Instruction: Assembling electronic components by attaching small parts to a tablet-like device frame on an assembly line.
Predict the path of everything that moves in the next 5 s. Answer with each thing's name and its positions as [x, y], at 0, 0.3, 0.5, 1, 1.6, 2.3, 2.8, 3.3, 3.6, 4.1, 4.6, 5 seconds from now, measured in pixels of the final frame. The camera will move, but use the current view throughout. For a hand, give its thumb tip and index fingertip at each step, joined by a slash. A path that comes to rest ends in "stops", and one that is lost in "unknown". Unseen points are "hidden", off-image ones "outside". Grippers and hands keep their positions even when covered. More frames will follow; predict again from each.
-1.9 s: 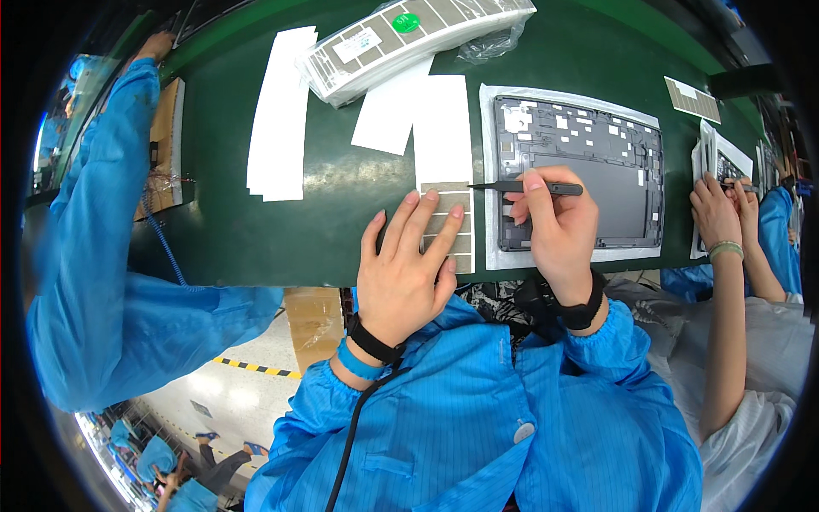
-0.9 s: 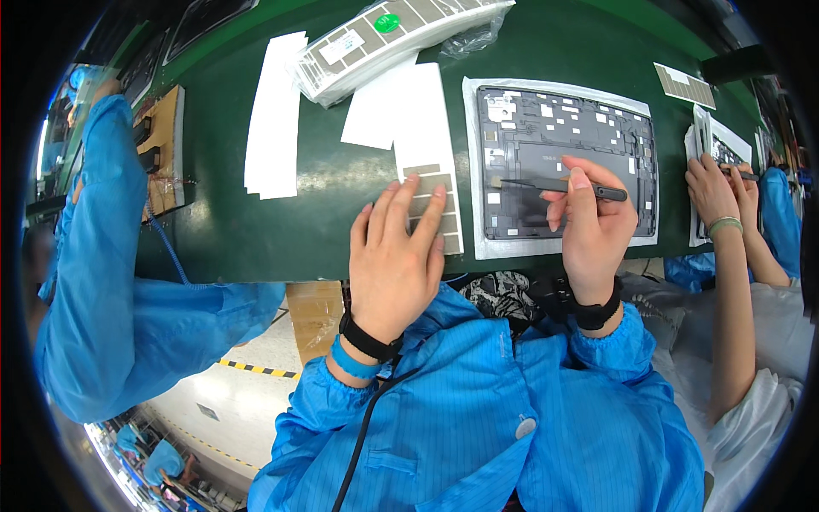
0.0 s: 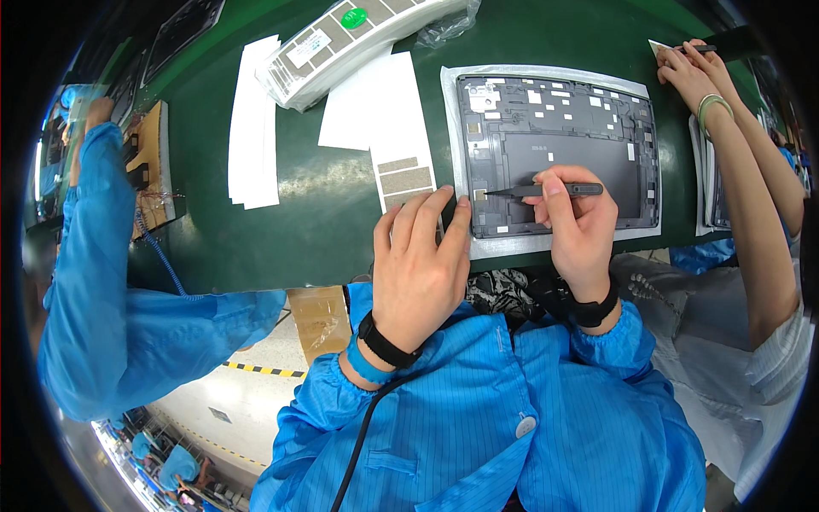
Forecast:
black tweezers: [545, 191] [545, 186] [544, 186] [543, 187] [472, 149] [475, 153] [637, 173] [652, 196] [660, 190] [648, 197] stops
white strip of grey stickers: [402, 147] [402, 147] [402, 147] [402, 147] [406, 153] [401, 154] [370, 158] stops
grey tablet frame on foam sheet: [558, 157] [558, 157] [558, 157] [558, 157] [558, 157] [558, 157] [558, 157] [546, 162] [517, 157] [519, 158] [521, 155] [526, 158]
small grey square sticker: [480, 195] [479, 196] hidden hidden hidden hidden [402, 195] stops
small grey square sticker: hidden hidden hidden hidden [409, 164] [411, 166] [586, 151] [614, 170] [619, 178] [607, 195] stops
left hand: [456, 242]/[465, 203] [462, 245]/[465, 202] [484, 248]/[475, 198] [504, 245]/[480, 191] [449, 244]/[431, 187] [451, 245]/[433, 190] [459, 237]/[437, 183] [462, 240]/[425, 176] [417, 224]/[384, 169] [565, 229]/[554, 215] stops
right hand: [547, 179]/[538, 176] [547, 174]/[538, 174] [546, 173]/[536, 172] [539, 179]/[533, 177] [471, 139]/[467, 142] [470, 142]/[468, 143] [655, 169]/[642, 158] [671, 196]/[657, 181] [677, 185]/[667, 174] [655, 185]/[647, 177] [650, 187]/[646, 184] [652, 189]/[647, 186]

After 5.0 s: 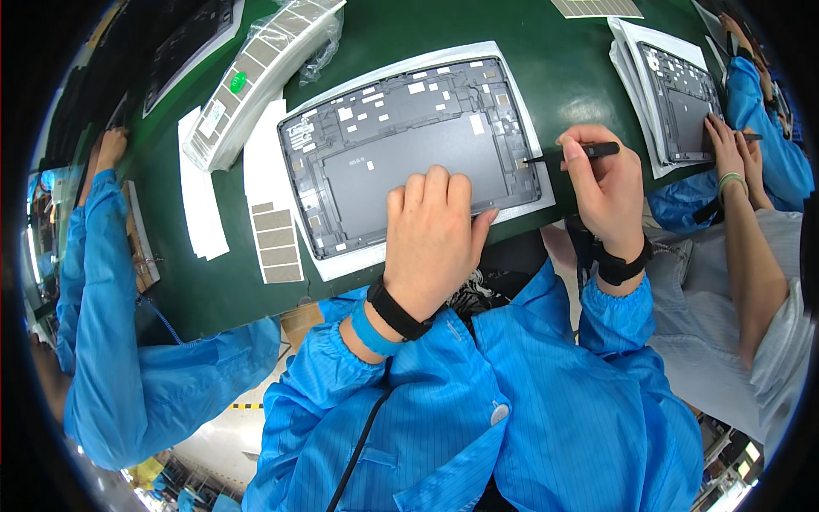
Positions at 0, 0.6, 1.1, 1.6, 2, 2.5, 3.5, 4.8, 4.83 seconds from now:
black tweezers: [573, 154] [569, 149] [620, 164] [620, 171] [541, 141] [542, 141] [540, 112] [551, 193] [551, 195]
grey tablet frame on foam sheet: [407, 154] [407, 154] [407, 154] [407, 154] [404, 151] [408, 143] outside [222, 31] [222, 31]
left hand: [484, 212]/[462, 200] [531, 208]/[518, 151] [525, 208]/[514, 158] [537, 209]/[531, 161] [319, 230]/[301, 251] [315, 227]/[312, 231] [151, 32]/[163, 29] outside outside
right hand: [570, 140]/[565, 140] [562, 137]/[560, 136] [632, 151]/[622, 149] [620, 152]/[603, 156] [533, 136]/[551, 142] [539, 144]/[550, 153] [517, 95]/[532, 116] [542, 171]/[555, 186] [543, 172]/[555, 187]

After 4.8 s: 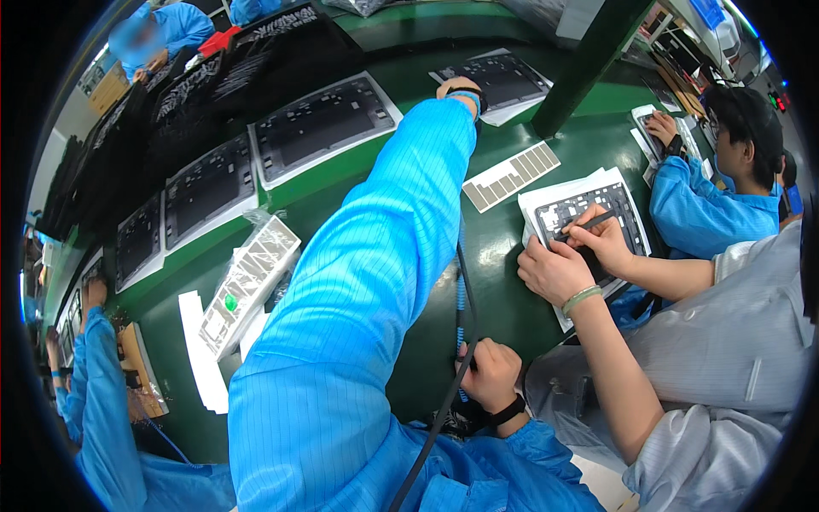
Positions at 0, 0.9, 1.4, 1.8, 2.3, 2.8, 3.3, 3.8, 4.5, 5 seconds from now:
black tweezers: [472, 362] [428, 290] [536, 341] [516, 350] [382, 406] [337, 383] [336, 384] [362, 370] [355, 330] [356, 333]
white strip of grey stickers: [273, 382] [273, 382] [273, 382] [273, 382] [301, 382] [301, 386] [301, 385] [300, 382] [279, 344] [279, 344]
grey tablet frame on foam sheet: [498, 82] [303, 167] [380, 355] [393, 344] [386, 347] stops
small grey square sticker: hidden hidden hidden hidden hidden [314, 392] [312, 395] [326, 376] [321, 345] [322, 347]
left hand: [473, 96]/[465, 94] [203, 159]/[200, 165] [305, 388]/[312, 387] [333, 377]/[314, 377] [329, 419]/[311, 393] [333, 420]/[293, 392] [335, 422]/[293, 392] [325, 419]/[290, 388] [324, 382]/[313, 365] [334, 376]/[316, 353]
right hand: [465, 346]/[475, 356] [447, 225]/[391, 246] [503, 338]/[499, 326] [502, 344]/[509, 340] [374, 389]/[365, 403] [319, 380]/[329, 383] [321, 384]/[328, 385] [343, 360]/[340, 352] [341, 323]/[342, 323] [341, 326]/[344, 328]

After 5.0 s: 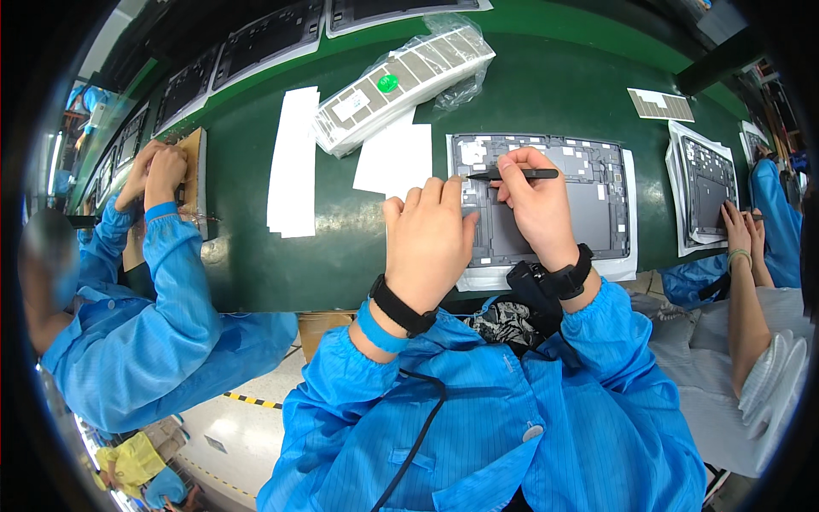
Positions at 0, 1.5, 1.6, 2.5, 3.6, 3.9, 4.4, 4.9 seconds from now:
black tweezers: [513, 174] [457, 215] [461, 217] [517, 236] [517, 231] [554, 228] [452, 213] [452, 211]
white strip of grey stickers: [411, 160] [415, 211] stops
small grey square sticker: hidden [405, 225] [408, 226] [464, 235] [463, 231] hidden hidden hidden
left hand: [467, 217]/[457, 183] [432, 287]/[433, 256] [433, 287]/[434, 256] [456, 277]/[452, 254] [472, 262]/[464, 230] [475, 263]/[466, 228] [430, 286]/[430, 246] [436, 288]/[434, 250]
right hand: [501, 159]/[498, 166] [445, 207]/[448, 218] [446, 210]/[448, 218] [507, 228]/[502, 226] [504, 224]/[503, 228] [552, 214]/[545, 218] [439, 208]/[439, 211] [439, 205]/[437, 210]

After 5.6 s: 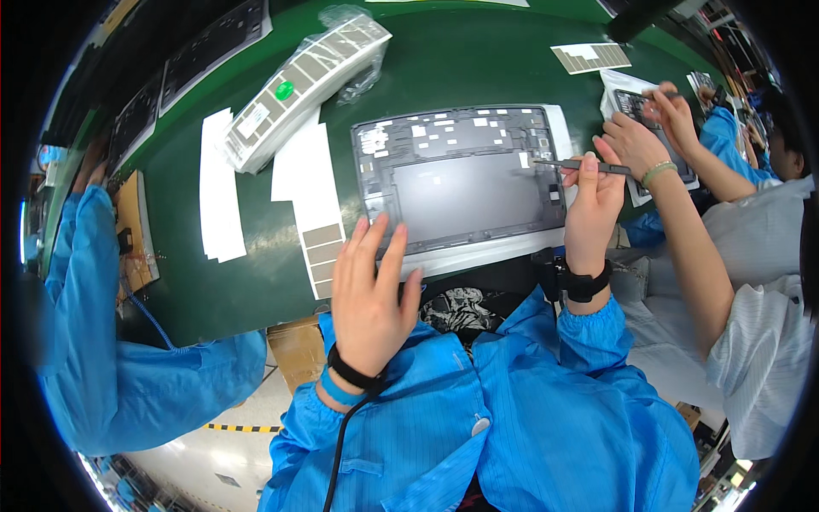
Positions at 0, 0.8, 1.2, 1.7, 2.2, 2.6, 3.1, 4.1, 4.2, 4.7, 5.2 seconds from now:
black tweezers: [582, 165] [582, 204] [575, 206] [577, 204] [624, 217] [550, 184] [541, 177] [588, 172] [571, 178] [551, 196] [551, 207]
grey tablet frame on foam sheet: [458, 182] [442, 184] [436, 184] [433, 184] [433, 184] [437, 186] [431, 186] [496, 63] outside outside [287, 7]
small grey square sticker: [529, 161] [534, 205] [532, 205] [537, 203] hidden hidden hidden hidden hidden hidden hidden
left hand: [409, 271]/[397, 224] [498, 258]/[504, 226] [505, 240]/[495, 229] [532, 250]/[530, 212] [538, 243]/[526, 215] [364, 274]/[350, 282] [340, 247]/[333, 267] [396, 4]/[417, 14] outside outside [547, 4]/[536, 8]
right hand: [584, 157]/[591, 142] [586, 196]/[600, 171] [570, 198]/[593, 169] [566, 198]/[584, 169] [622, 205]/[615, 204] [546, 187]/[557, 193] [534, 181]/[552, 193] [580, 161]/[580, 175] [567, 172]/[574, 182] [553, 184]/[563, 197] [551, 190]/[560, 203]

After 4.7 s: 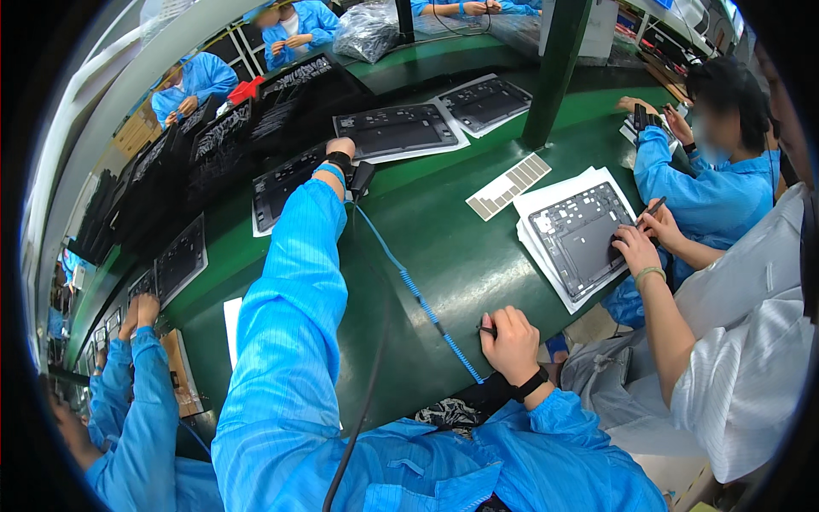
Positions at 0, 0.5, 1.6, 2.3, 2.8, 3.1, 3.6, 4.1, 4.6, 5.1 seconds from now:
black tweezers: [488, 329] [488, 338] [497, 335] [514, 309] [525, 292] [503, 310] [387, 367] [363, 359] [368, 362] [365, 367]
grey tablet frame on foam sheet: [394, 131] [265, 203] [265, 203] [265, 203] [265, 203] [265, 203] hidden hidden hidden hidden
grey tablet frame on foam sheet: [484, 102] [478, 101] [499, 80] [360, 301] [412, 318] [417, 311] [401, 328] stops
left hand: [350, 161]/[344, 151] [468, 135]/[461, 141] [473, 70]/[464, 67] [294, 348]/[296, 355] [368, 385]/[364, 388] [353, 397]/[345, 395] [354, 408]/[326, 387] [352, 411]/[333, 383] stops
right hand: [487, 319]/[498, 326] [486, 325]/[496, 333] [495, 324]/[503, 333] [506, 252]/[477, 253] [504, 298]/[501, 288] [495, 309]/[497, 300] [371, 359]/[373, 361] [351, 357]/[356, 361] [355, 362]/[361, 368] [351, 366]/[347, 357]

